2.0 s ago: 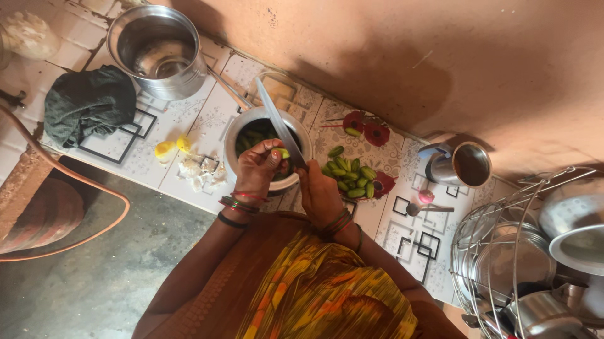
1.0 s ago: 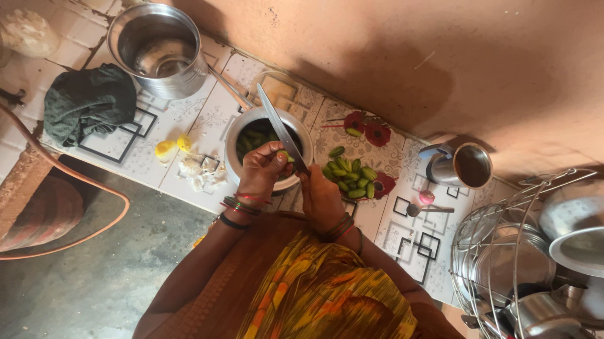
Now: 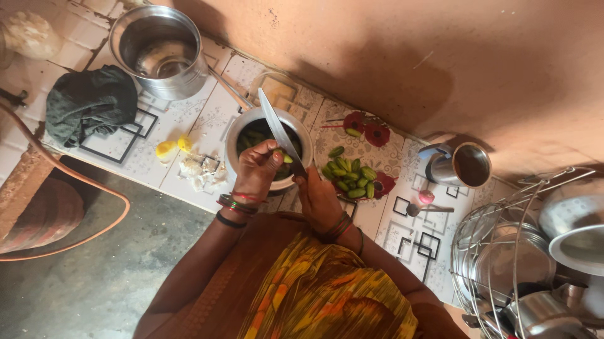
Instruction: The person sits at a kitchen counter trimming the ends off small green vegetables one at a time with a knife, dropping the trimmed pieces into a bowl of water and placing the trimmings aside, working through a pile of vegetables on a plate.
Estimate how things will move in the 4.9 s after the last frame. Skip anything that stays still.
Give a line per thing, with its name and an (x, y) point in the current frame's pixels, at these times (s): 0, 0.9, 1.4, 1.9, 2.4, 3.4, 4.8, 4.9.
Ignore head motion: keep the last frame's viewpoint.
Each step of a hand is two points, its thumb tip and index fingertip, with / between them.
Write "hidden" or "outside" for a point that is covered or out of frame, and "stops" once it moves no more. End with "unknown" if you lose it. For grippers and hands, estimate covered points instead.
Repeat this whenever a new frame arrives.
large steel kitchen knife: (282, 137) (304, 121) (295, 125) (292, 121) (280, 130) (407, 172) (343, 160) (326, 153)
small green ivy gourd: (284, 157) (277, 146) (279, 150) (283, 156) (282, 154) (345, 175) hidden hidden
left hand: (282, 153)/(286, 150) (279, 149)/(278, 142) (283, 156)/(278, 147) (287, 162)/(285, 155) (287, 160)/(287, 156) (351, 181)/(354, 173) (282, 149)/(283, 142) (279, 150)/(282, 141)
right hand: (299, 177)/(301, 171) (313, 165)/(308, 167) (306, 167)/(299, 172) (301, 167)/(294, 173) (296, 173)/(295, 170) (400, 197)/(389, 201) (345, 192)/(338, 191) (331, 187)/(325, 189)

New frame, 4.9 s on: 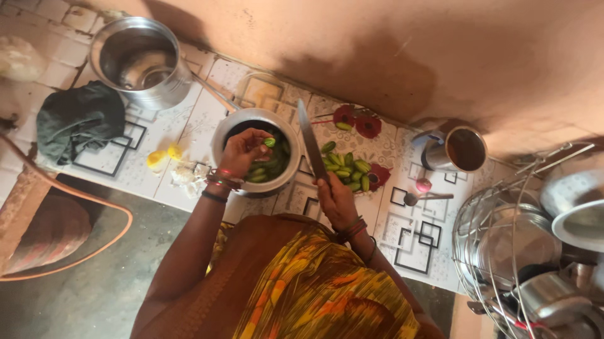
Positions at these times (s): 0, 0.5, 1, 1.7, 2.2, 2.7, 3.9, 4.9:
large steel kitchen knife: (312, 147) (263, 139) (267, 134) (260, 139) (261, 141) (263, 138) (284, 128) (276, 126)
small green ivy gourd: (269, 142) (257, 154) (264, 155) (258, 156) (260, 157) (266, 159) (262, 146) (269, 158)
left hand: (267, 148)/(270, 139) (255, 156)/(260, 147) (259, 156)/(269, 151) (254, 157)/(263, 152) (257, 158)/(265, 153) (259, 158)/(266, 153) (259, 153)/(260, 139) (269, 162)/(268, 152)
right hand: (320, 181)/(315, 183) (282, 176)/(279, 176) (286, 171)/(288, 164) (283, 176)/(284, 176) (284, 178)/(286, 173) (281, 175)/(286, 171) (294, 167)/(289, 171) (285, 167)/(283, 166)

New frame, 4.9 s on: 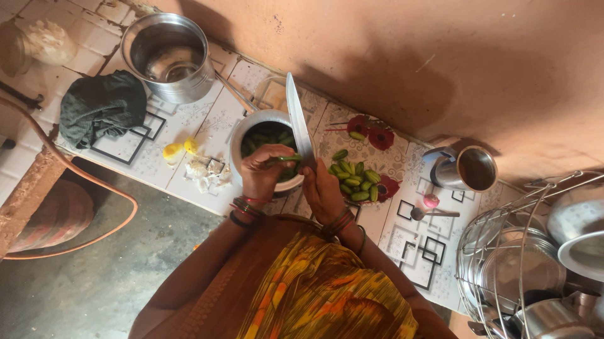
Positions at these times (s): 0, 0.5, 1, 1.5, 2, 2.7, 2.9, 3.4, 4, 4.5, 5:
large steel kitchen knife: (300, 128) (298, 127) (325, 142) (401, 183) (378, 168) (366, 169) (344, 161) (294, 145) (296, 143) (290, 144) (289, 147)
small green ivy gourd: (289, 158) (295, 157) (323, 152) (346, 169) hidden hidden hidden hidden hidden hidden hidden
small green ivy gourd: hidden hidden hidden hidden hidden hidden (288, 141) (277, 153) (281, 160) stops
left hand: (289, 162)/(289, 153) (293, 160)/(293, 151) (325, 157)/(326, 146) (352, 172)/(356, 163) (285, 134)/(279, 131) (292, 140)/(291, 132) (284, 136)/(283, 131) (266, 149)/(277, 147) (273, 156)/(284, 156) (273, 157)/(283, 161) (274, 157)/(286, 156)
right hand: (306, 168)/(303, 168) (302, 167)/(298, 169) (331, 181)/(320, 187) (392, 203)/(383, 206) (372, 193)/(363, 195) (360, 195)/(353, 198) (344, 186)/(336, 190) (304, 180)/(299, 182) (309, 176)/(310, 173) (302, 181)/(300, 179) (301, 181)/(305, 180)

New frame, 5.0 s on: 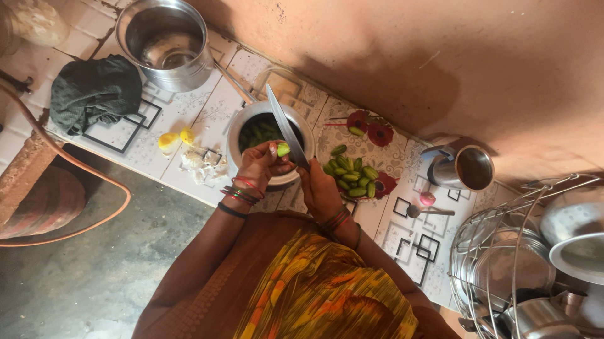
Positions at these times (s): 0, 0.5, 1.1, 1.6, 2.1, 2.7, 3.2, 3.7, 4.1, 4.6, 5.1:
large steel kitchen knife: (289, 135) (288, 134) (288, 133) (321, 116) (296, 123) (294, 121) (289, 128) (396, 155) (398, 175) (379, 164) (369, 163)
small green ivy gourd: (283, 149) (290, 152) (295, 150) (285, 147) (281, 142) (287, 144) (294, 149) (342, 152) (335, 154) (327, 156) (327, 156)
left hand: (273, 145)/(285, 145) (280, 147)/(287, 146) (284, 145)/(289, 144) (286, 151)/(287, 140) (284, 149)/(282, 138) (290, 150)/(287, 140) (293, 151)/(296, 142) (345, 158)/(350, 150) (352, 156)/(359, 148) (274, 134)/(271, 130) (272, 129)/(271, 132)
right hand: (300, 170)/(304, 169) (300, 171)/(306, 169) (299, 172)/(305, 166) (319, 152)/(313, 155) (304, 160)/(300, 166) (300, 157)/(295, 167) (299, 165)/(294, 170) (384, 178)/(375, 181) (387, 200)/(377, 202) (371, 188)/(363, 190) (363, 191)/(354, 194)

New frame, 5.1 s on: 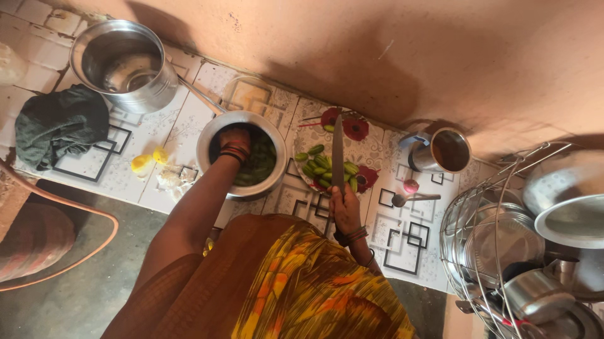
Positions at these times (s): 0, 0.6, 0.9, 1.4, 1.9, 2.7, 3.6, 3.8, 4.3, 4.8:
large steel kitchen knife: (338, 158) (297, 148) (264, 142) (251, 143) (248, 143) (247, 142) (260, 136) stops
small green ivy gourd: hidden (252, 143) (246, 151) (250, 159) (250, 158) (267, 160) (249, 152) (266, 163) (252, 153) (251, 153)
left hand: (244, 138)/(243, 140) (248, 148)/(253, 135) (242, 155)/(245, 143) (244, 160)/(249, 152) (246, 160)/(247, 150) (264, 162)/(268, 153) (253, 160)/(246, 148) (270, 170)/(265, 160) (259, 162)/(253, 149) (258, 161)/(251, 148)
right hand: (336, 187)/(329, 191) (306, 177)/(302, 178) (279, 174)/(275, 176) (269, 177)/(269, 177) (267, 178)/(274, 177) (266, 175)/(268, 172) (275, 171)/(274, 175) stops

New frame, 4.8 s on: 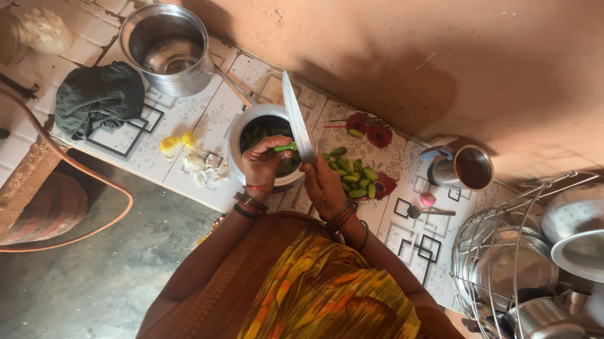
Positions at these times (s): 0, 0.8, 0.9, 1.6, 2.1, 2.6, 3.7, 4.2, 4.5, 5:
large steel kitchen knife: (299, 127) (297, 127) (298, 126) (288, 119) (371, 143) (398, 183) (359, 161) (302, 138) (284, 136) (284, 133)
small green ivy gourd: (286, 147) (284, 148) (286, 146) (289, 145) (315, 143) hidden hidden hidden hidden hidden
left hand: (291, 155)/(287, 142) (289, 155)/(286, 143) (290, 155)/(288, 143) (291, 150)/(292, 141) (322, 148)/(323, 141) (348, 166)/(356, 160) (272, 139)/(268, 128) (267, 136)/(271, 129) (265, 141)/(272, 138) (270, 144)/(279, 142)
right hand: (308, 165)/(304, 168) (304, 162)/(302, 165) (303, 159)/(302, 162) (296, 161)/(296, 161) (367, 169)/(355, 171) (390, 202)/(381, 206) (355, 189)/(348, 193) (311, 170)/(306, 172) (298, 169)/(296, 170) (295, 168)/(295, 169)

